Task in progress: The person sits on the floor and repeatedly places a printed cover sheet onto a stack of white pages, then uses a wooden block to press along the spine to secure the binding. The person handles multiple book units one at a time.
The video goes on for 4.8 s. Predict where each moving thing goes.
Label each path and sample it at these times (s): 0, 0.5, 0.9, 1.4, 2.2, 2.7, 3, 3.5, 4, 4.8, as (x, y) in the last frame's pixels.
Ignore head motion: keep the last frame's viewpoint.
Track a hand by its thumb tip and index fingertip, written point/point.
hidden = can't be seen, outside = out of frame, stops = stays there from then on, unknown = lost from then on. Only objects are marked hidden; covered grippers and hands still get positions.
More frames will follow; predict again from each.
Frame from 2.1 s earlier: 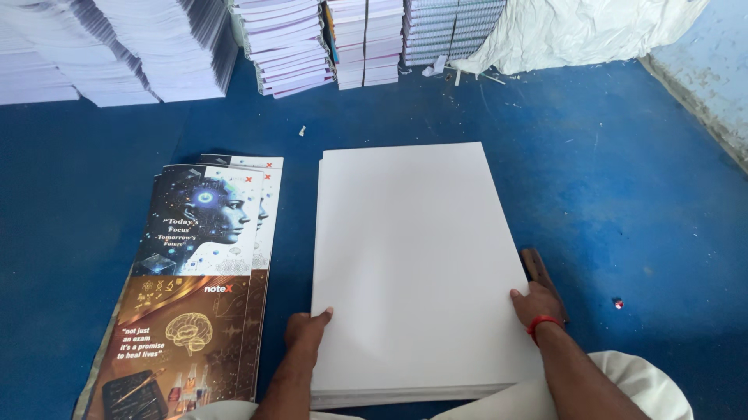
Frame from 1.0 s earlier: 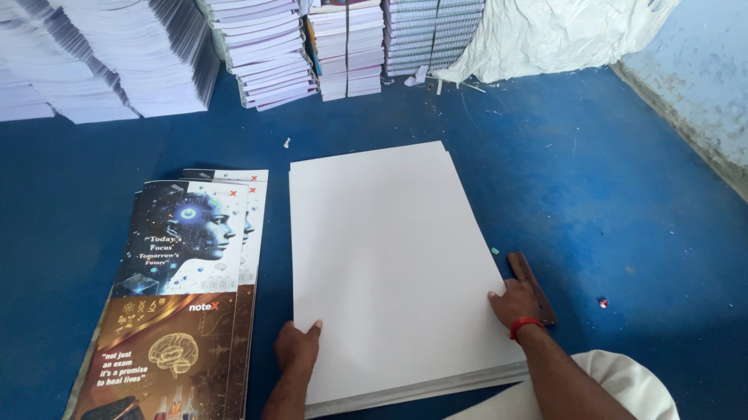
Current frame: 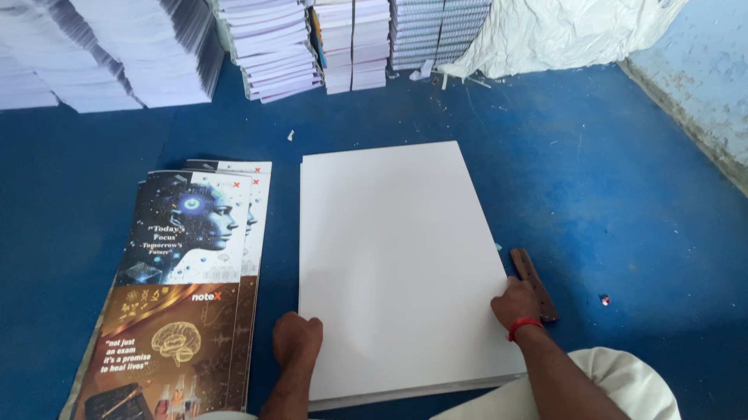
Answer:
printed cover sheet with white back: (397, 264) (396, 264) (396, 263) (393, 263) (400, 255) (406, 261) (401, 245) (377, 245) (372, 250) (391, 251)
left hand: (313, 322)/(304, 329) (306, 311)/(288, 304) (302, 309)/(283, 303) (308, 309)/(287, 299) (321, 305)/(304, 293) (328, 292)/(321, 288) (325, 285)/(325, 287) (329, 264)/(343, 269) (348, 278)/(343, 281) (339, 285)/(336, 284)
right hand: (502, 298)/(512, 282) (493, 298)/(507, 287) (487, 292)/(502, 287) (482, 293)/(505, 280) (510, 259)/(515, 238) (448, 265)/(455, 232) (402, 278)/(399, 253) (367, 316)/(360, 285) (371, 306)/(362, 274) (380, 252)/(389, 204)

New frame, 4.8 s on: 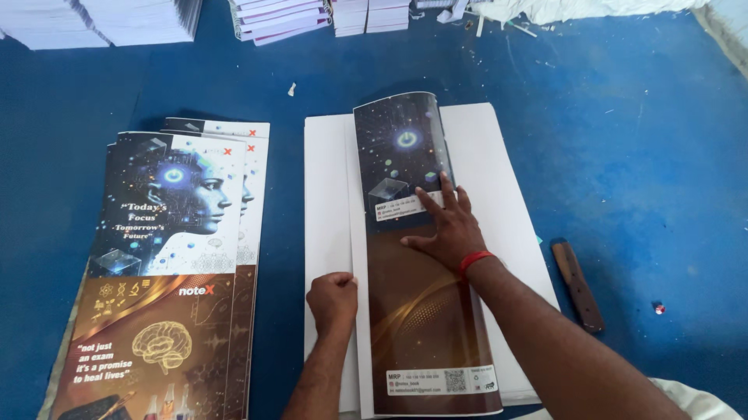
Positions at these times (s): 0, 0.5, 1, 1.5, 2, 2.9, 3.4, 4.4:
right hand: (404, 247)/(418, 190) (397, 251)/(411, 197) (394, 255)/(409, 201) (393, 256)/(410, 203) (392, 259)/(409, 202) (415, 291)/(405, 213) stops

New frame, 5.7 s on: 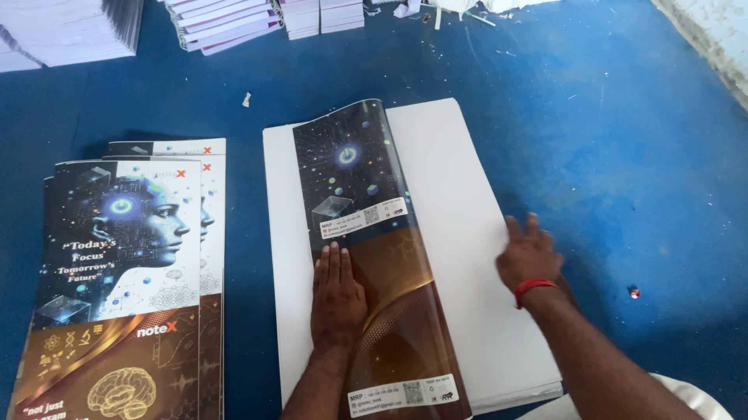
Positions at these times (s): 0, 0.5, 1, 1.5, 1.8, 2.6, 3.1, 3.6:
dark wooden block: (561, 286) (541, 267) (402, 227) (410, 240) (423, 279) (443, 371) (450, 405) (449, 405)
left hand: (351, 279)/(341, 249) (351, 278)/(343, 249) (350, 281)/(359, 246) (352, 281)/(358, 246) (351, 280)/(356, 245) (349, 281)/(356, 250) stops
right hand: (506, 249)/(512, 219) (526, 260)/(531, 250) (400, 241)/(388, 224) (409, 254)/(398, 240) (417, 293)/(410, 278) (441, 402)/(426, 365) (439, 412)/(433, 400) (439, 407)/(438, 407)

